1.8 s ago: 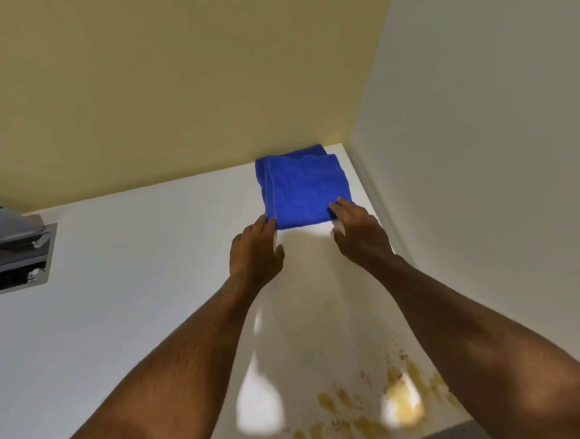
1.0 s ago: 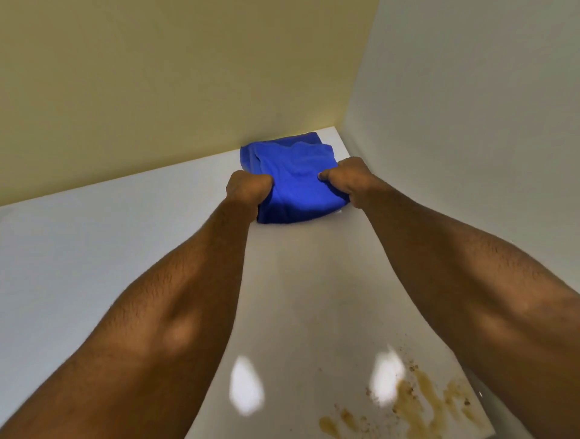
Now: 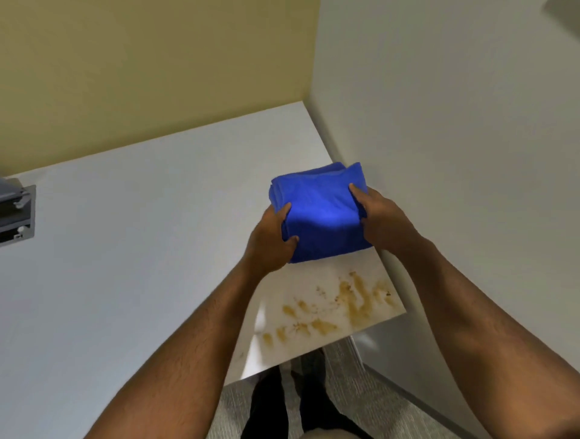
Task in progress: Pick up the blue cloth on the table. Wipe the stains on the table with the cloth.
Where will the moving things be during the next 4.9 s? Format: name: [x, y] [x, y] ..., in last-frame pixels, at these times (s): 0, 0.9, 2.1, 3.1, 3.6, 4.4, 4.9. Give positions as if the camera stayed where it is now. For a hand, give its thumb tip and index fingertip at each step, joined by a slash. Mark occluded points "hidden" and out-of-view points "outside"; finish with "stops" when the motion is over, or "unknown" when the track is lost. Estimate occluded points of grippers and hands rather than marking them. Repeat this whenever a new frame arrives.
blue cloth: [321, 213] [332, 218] [360, 263] [361, 296] [328, 288] [220, 352] [196, 378]
left hand: [294, 242]/[284, 206] [162, 343]/[134, 326] [157, 345]/[131, 326] [160, 346]/[133, 324] [158, 345]/[133, 324] [126, 352]/[106, 330] [113, 354]/[103, 331]
right hand: [367, 222]/[356, 185] [308, 222]/[316, 202] [352, 271]/[355, 246] [343, 292]/[357, 269] [317, 287]/[328, 263] [209, 370]/[205, 339] [189, 404]/[166, 388]

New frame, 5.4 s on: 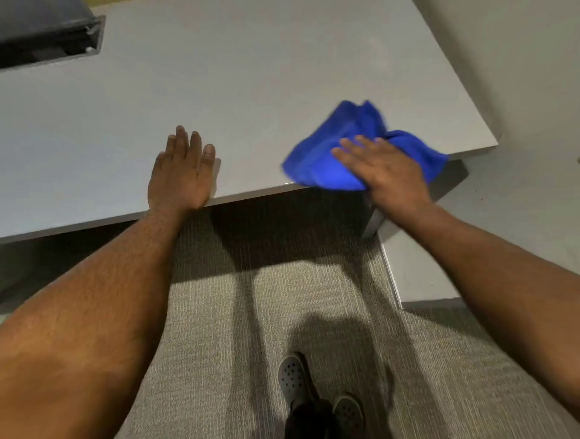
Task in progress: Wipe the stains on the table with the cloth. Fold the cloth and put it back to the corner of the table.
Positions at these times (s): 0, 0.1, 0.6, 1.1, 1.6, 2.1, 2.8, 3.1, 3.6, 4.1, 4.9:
blue cloth: [361, 151] [399, 143] [452, 132] [449, 99] [453, 132] [293, 165] [446, 137] [365, 146] [293, 151] [308, 113] [310, 123]
left hand: [212, 153]/[194, 136] [210, 152]/[191, 135] [212, 153]/[194, 141] [213, 150]/[194, 132] [214, 149]/[193, 130] [206, 149]/[191, 131] [208, 152]/[199, 132] [210, 154]/[198, 132] [204, 154]/[200, 135] [221, 149]/[213, 137] [298, 107]/[280, 116]
right hand: [367, 168]/[344, 147] [395, 174]/[382, 140] [424, 127]/[446, 118] [442, 83]/[456, 86] [423, 134]/[465, 139] [254, 189]/[296, 168] [428, 128]/[462, 129] [328, 145]/[361, 132] [269, 153]/[288, 127] [265, 99]/[302, 84] [338, 103]/[346, 106]

